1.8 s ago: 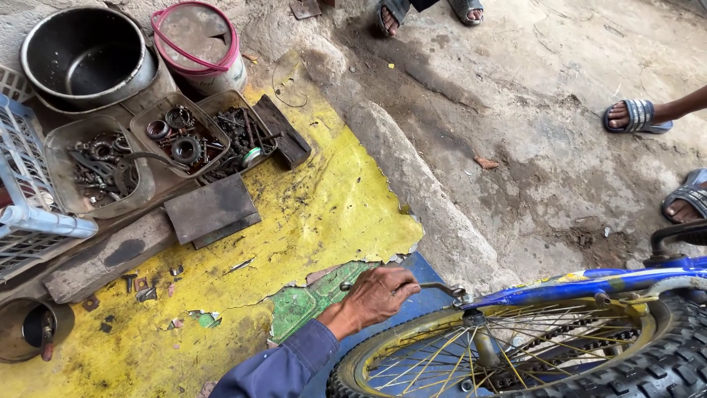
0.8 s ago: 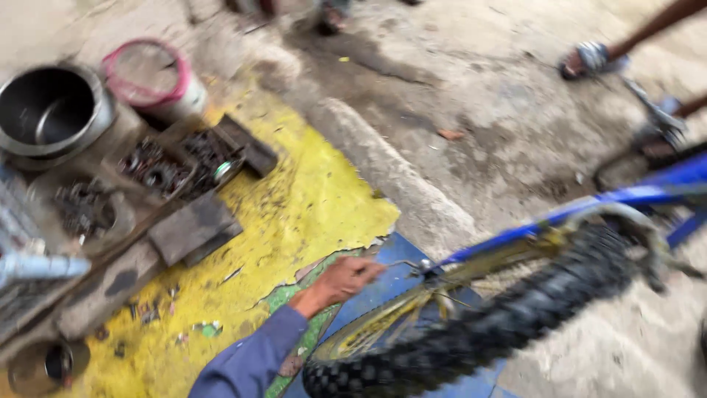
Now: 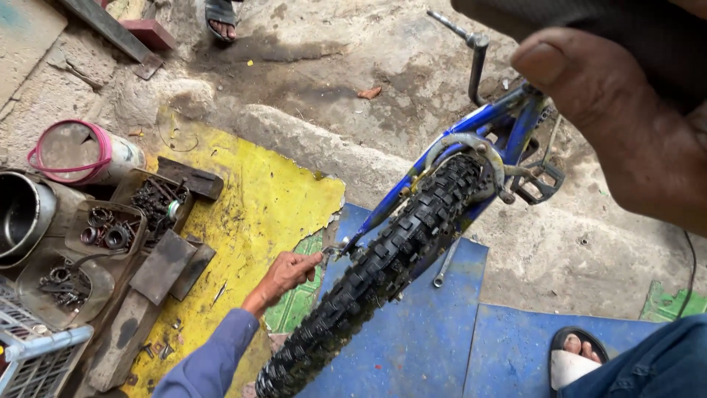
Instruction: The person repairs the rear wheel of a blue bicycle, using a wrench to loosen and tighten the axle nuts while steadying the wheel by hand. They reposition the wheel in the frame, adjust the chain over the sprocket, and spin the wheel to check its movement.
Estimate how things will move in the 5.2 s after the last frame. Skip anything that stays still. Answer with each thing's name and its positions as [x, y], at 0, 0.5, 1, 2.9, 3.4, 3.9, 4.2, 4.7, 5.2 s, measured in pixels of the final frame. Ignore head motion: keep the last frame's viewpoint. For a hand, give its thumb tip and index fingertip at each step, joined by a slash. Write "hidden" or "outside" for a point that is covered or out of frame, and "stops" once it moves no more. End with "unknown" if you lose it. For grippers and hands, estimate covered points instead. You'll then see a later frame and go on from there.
bent offset ring wrench: [316, 258] [314, 259] [319, 265] [324, 252] [302, 230] [284, 259] [301, 262] [320, 224] [335, 210]
blue bicycle: [503, 133] [474, 168] [451, 198] [545, 98] [539, 106] [533, 116] [534, 98] [570, 65] [559, 80]
left hand: [317, 257]/[307, 282] [319, 253]/[306, 279] [324, 259]/[305, 284] [329, 260]/[330, 255] [303, 245]/[306, 241] [283, 280]/[277, 273] [303, 272]/[297, 277] [321, 238]/[322, 237] [353, 208]/[349, 209]
right hand: [538, 76]/[535, 52] [547, 49]/outside [551, 13]/outside outside unknown

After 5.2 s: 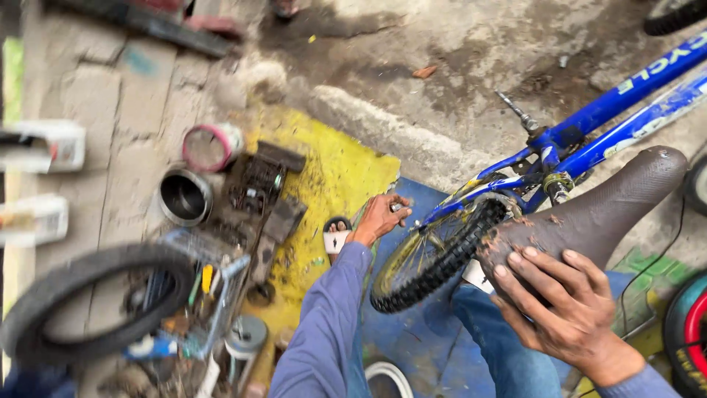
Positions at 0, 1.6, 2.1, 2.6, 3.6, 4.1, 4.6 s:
bent offset ring wrench: [398, 209] [448, 169] [440, 177] [448, 181] hidden hidden [382, 242]
left hand: [409, 210]/[406, 206] [464, 155]/[454, 162] [457, 166]/[448, 181] [459, 165]/[454, 179] [468, 151]/[463, 164] [463, 151]/[461, 159] [387, 232]/[377, 249]

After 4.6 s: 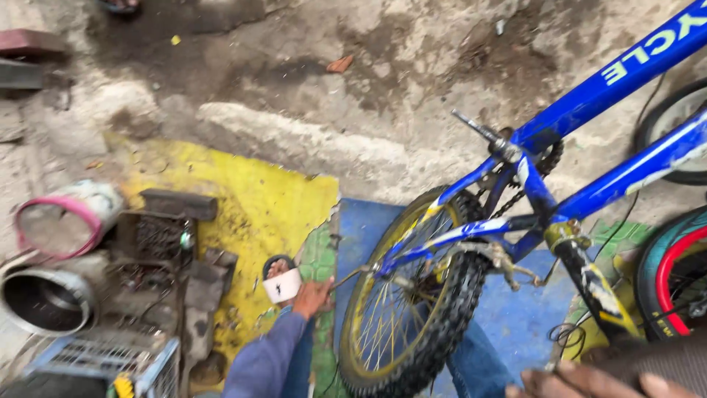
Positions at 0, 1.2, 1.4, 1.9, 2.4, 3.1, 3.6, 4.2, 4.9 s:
bent offset ring wrench: [337, 284] [350, 276] [351, 283] [344, 255] [322, 325] outside [484, 351] [459, 254] hidden
blue bicycle: hidden [534, 186] [531, 185] [525, 189] [518, 181] [518, 186] [497, 160] stops
left hand: [339, 272]/[333, 292] [357, 264]/[350, 291] [352, 281]/[346, 306] [353, 262]/[350, 260] [334, 340]/[332, 340] outside [488, 365]/[488, 355] outside/[434, 391] [313, 215]/[309, 192]

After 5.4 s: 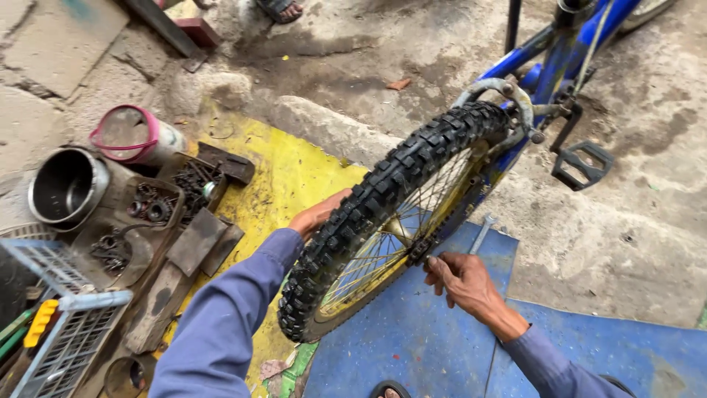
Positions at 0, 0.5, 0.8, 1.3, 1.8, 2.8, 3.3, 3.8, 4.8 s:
blue bicycle: [547, 83] [547, 83] [547, 83] [547, 83] [547, 83] [547, 83] [547, 83] [540, 89] [517, 85]
left hand: [343, 200]/[352, 189] [354, 212]/[361, 195] [352, 208]/[356, 192] [351, 205]/[356, 191] [334, 203]/[342, 198] [336, 199]/[341, 191] [324, 250]/[332, 210] [351, 278]/[333, 241] [353, 263]/[334, 226]
right hand: [432, 259]/[430, 275] [432, 262]/[426, 277] [424, 271]/[435, 267] [426, 271]/[432, 270] [429, 266]/[427, 279] [427, 267]/[432, 279] [424, 266]/[422, 282] [583, 122]/[563, 117] [577, 109]/[550, 99]

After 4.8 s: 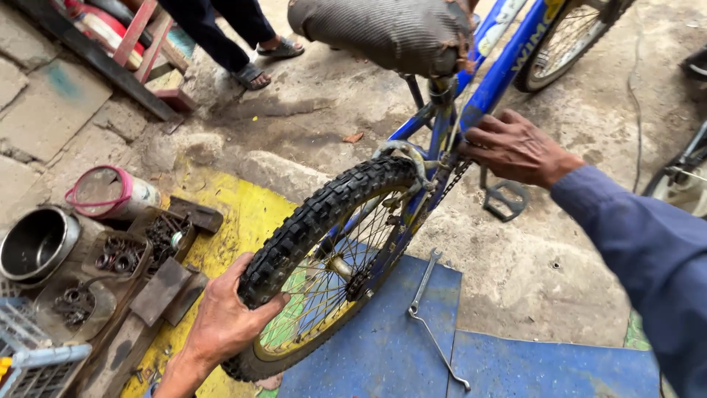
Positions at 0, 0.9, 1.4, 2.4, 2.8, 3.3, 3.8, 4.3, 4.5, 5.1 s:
blue bicycle: [442, 138] [449, 134] [447, 134] [447, 136] [448, 136] [449, 138] [434, 140] [428, 140] [426, 138] [433, 152]
left hand: [286, 298]/[271, 266] [301, 277]/[283, 247] [298, 281]/[281, 245] [299, 280]/[281, 246] [303, 282]/[288, 251] [308, 277]/[289, 249] [301, 280]/[274, 248] [292, 285]/[268, 256] [296, 285]/[269, 255] [318, 274]/[285, 232]
right hand: [481, 157]/[460, 150] [487, 191]/[505, 175] [498, 150]/[502, 147] [465, 165]/[462, 168] [463, 168]/[460, 169] [477, 166]/[475, 167] [480, 140]/[471, 134] [480, 144]/[467, 131] [487, 136]/[467, 128] [496, 133]/[474, 125]

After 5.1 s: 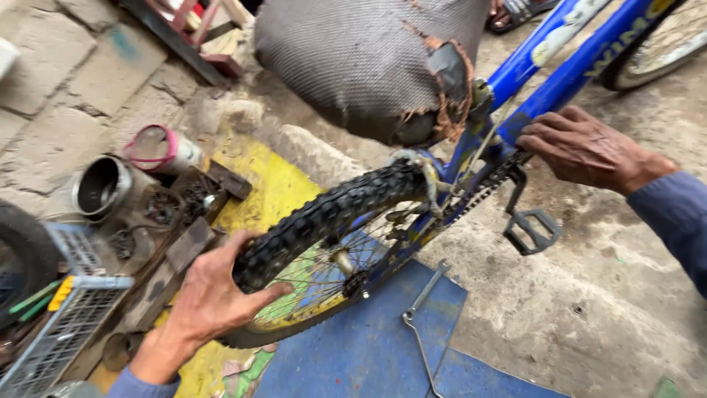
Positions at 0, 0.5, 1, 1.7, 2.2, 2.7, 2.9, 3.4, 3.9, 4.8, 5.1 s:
blue bicycle: [464, 160] [479, 146] [476, 141] [475, 134] [472, 139] [473, 138] [473, 139] [474, 138] [471, 138] [474, 134] [475, 133]
left hand: [290, 286]/[267, 236] [306, 257]/[281, 231] [296, 256]/[272, 231] [295, 253]/[275, 222] [294, 254]/[274, 225] [298, 251]/[277, 221] [297, 253]/[276, 224] stops
right hand: [545, 150]/[520, 136] [550, 143]/[531, 130] [559, 147]/[534, 130] [547, 137]/[545, 121] [545, 139]/[539, 130] [553, 131]/[548, 121] [554, 130]/[549, 123] [555, 129]/[550, 122] [556, 136]/[553, 124] [542, 164]/[539, 146] [525, 160]/[517, 154]

